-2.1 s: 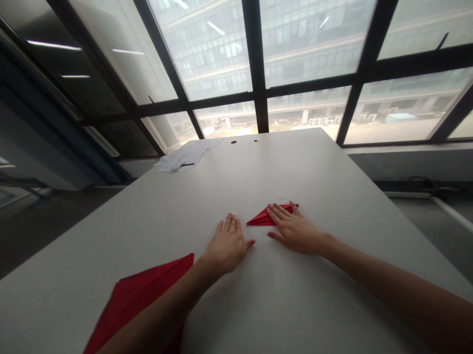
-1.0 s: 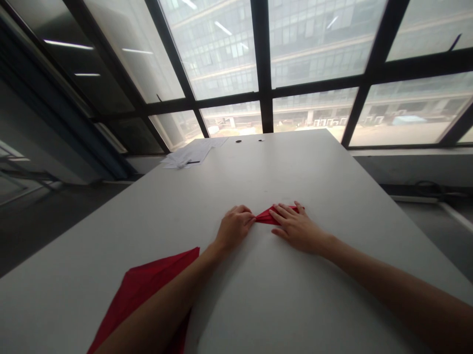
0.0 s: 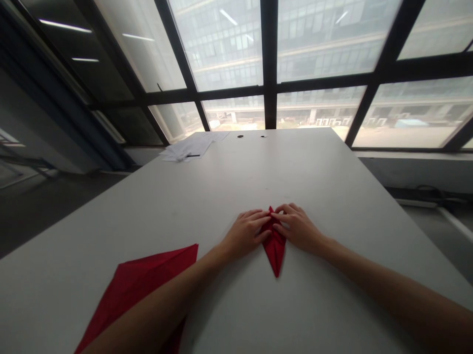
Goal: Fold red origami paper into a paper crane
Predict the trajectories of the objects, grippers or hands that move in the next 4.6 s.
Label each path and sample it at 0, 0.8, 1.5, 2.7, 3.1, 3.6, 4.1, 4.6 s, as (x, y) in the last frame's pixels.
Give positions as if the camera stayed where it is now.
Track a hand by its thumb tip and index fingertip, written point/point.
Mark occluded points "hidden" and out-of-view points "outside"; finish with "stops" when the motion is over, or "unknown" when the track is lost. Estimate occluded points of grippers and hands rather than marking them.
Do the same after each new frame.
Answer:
right hand: (275, 226)/(268, 216) (276, 223)/(268, 218) (281, 216)/(271, 211) (287, 213)/(270, 211) (288, 212)/(270, 210) (285, 214)/(274, 211) (279, 222)/(273, 218) (280, 223)/(272, 218)

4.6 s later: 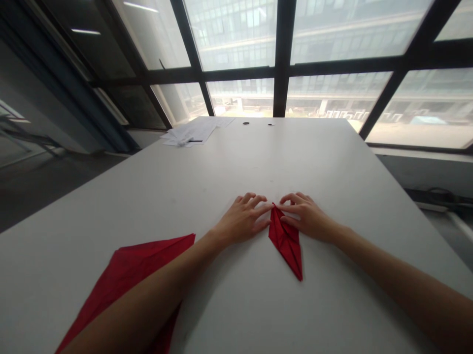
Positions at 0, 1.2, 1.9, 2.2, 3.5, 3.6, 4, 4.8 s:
right hand: (283, 218)/(275, 212) (283, 218)/(274, 213) (282, 218)/(274, 217) (283, 220)/(273, 217) (282, 211)/(273, 210) (283, 211)/(272, 210) (283, 213)/(271, 208) (284, 221)/(277, 223)

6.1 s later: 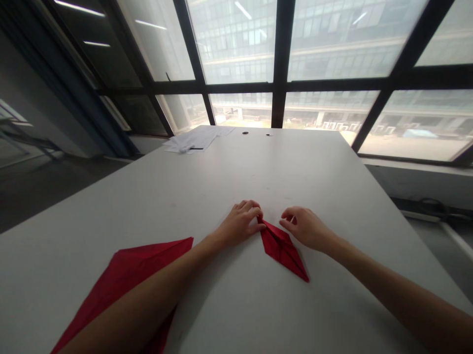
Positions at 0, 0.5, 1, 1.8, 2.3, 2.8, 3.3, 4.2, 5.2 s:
folded red origami crane: (279, 245) (278, 235) (275, 212) (271, 216) (270, 214) (273, 213) (271, 213) (271, 216) (268, 232)
left hand: (264, 226)/(262, 220) (262, 219)/(256, 217) (258, 207)/(257, 201) (263, 224)/(264, 225) (262, 220)/(267, 223) (275, 243)/(278, 218) (275, 245)/(279, 217) (272, 235)/(269, 219) (264, 227)/(268, 219)
right hand: (282, 219)/(281, 223) (278, 229)/(277, 213) (281, 213)/(279, 215) (276, 224)/(273, 228) (278, 216)/(277, 220) (290, 207)/(278, 201) (279, 213)/(271, 202) (277, 219)/(274, 223) (278, 222)/(273, 211)

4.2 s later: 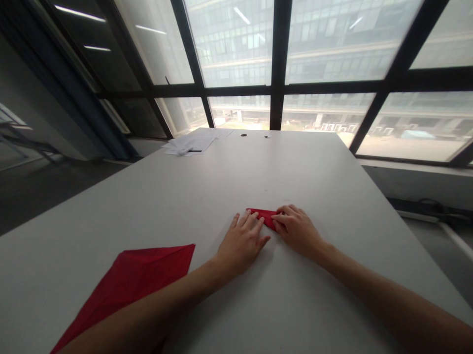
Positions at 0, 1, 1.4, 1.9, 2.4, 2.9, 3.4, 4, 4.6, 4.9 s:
folded red origami crane: (269, 218) (266, 235) (266, 235) (264, 235) (263, 236) (263, 237) (263, 241) (263, 239) (267, 226) (266, 228)
left hand: (270, 237)/(267, 221) (262, 229)/(266, 221) (263, 230)/(268, 222) (263, 229)/(266, 218) (262, 228)/(268, 219) (263, 226)/(268, 217) (268, 237)/(274, 224) (269, 238)/(276, 225) (279, 257)/(275, 227) (278, 256)/(276, 228)
right hand: (275, 221)/(272, 225) (276, 224)/(271, 213) (276, 221)/(275, 214) (273, 233)/(261, 227) (270, 233)/(265, 236) (269, 235)/(271, 248) (275, 220)/(267, 215) (276, 218)/(276, 204) (277, 221)/(269, 208) (273, 228)/(262, 212)

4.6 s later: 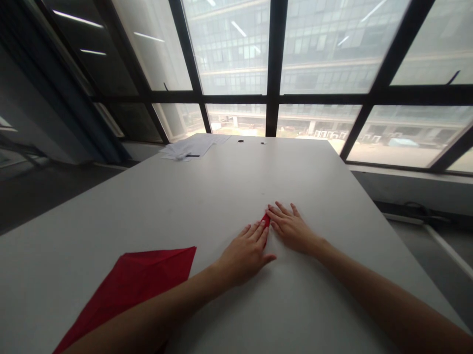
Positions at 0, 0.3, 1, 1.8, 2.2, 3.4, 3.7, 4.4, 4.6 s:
folded red origami crane: (264, 228) (263, 230) (260, 234) (264, 226) (267, 198) (258, 208) (259, 207) stops
left hand: (276, 257)/(271, 228) (274, 256)/(273, 230) (267, 271)/(266, 235) (269, 238)/(274, 234) (254, 210)/(248, 198) (255, 215)/(253, 215) (253, 213)/(253, 213) (257, 215)/(255, 213) (259, 219)/(258, 211)
right hand: (273, 223)/(266, 210) (269, 230)/(259, 215) (271, 226)/(263, 212) (276, 227)/(274, 224) (265, 208)/(267, 204) (262, 209)/(262, 209) (261, 209)/(262, 210) (258, 212)/(260, 207) (260, 210)/(264, 204)

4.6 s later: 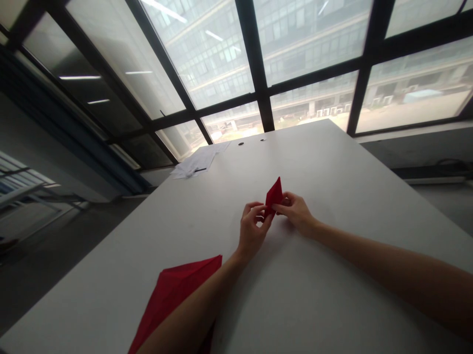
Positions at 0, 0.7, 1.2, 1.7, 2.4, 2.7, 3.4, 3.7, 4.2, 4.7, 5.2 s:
folded red origami crane: (273, 202) (275, 199) (274, 200) (271, 205) (270, 209) (270, 208) (273, 208) (268, 208) (275, 214) (269, 209) (261, 205)
left hand: (273, 215)/(270, 208) (264, 211)/(264, 207) (264, 215)/(260, 208) (269, 218)/(270, 214) (266, 213)/(260, 203) (267, 213)/(263, 209) (268, 213)/(267, 208) (264, 210)/(263, 215) (270, 215)/(269, 221) (269, 213)/(270, 216) (265, 211)/(264, 206)
right hand: (272, 206)/(275, 200) (276, 202)/(277, 196) (275, 203)/(274, 196) (272, 209)/(269, 202) (269, 220)/(264, 212) (269, 217)/(264, 214) (269, 212)/(267, 212) (271, 205)/(268, 208) (270, 209)/(270, 211) (273, 200)/(271, 200) (267, 212)/(270, 210)

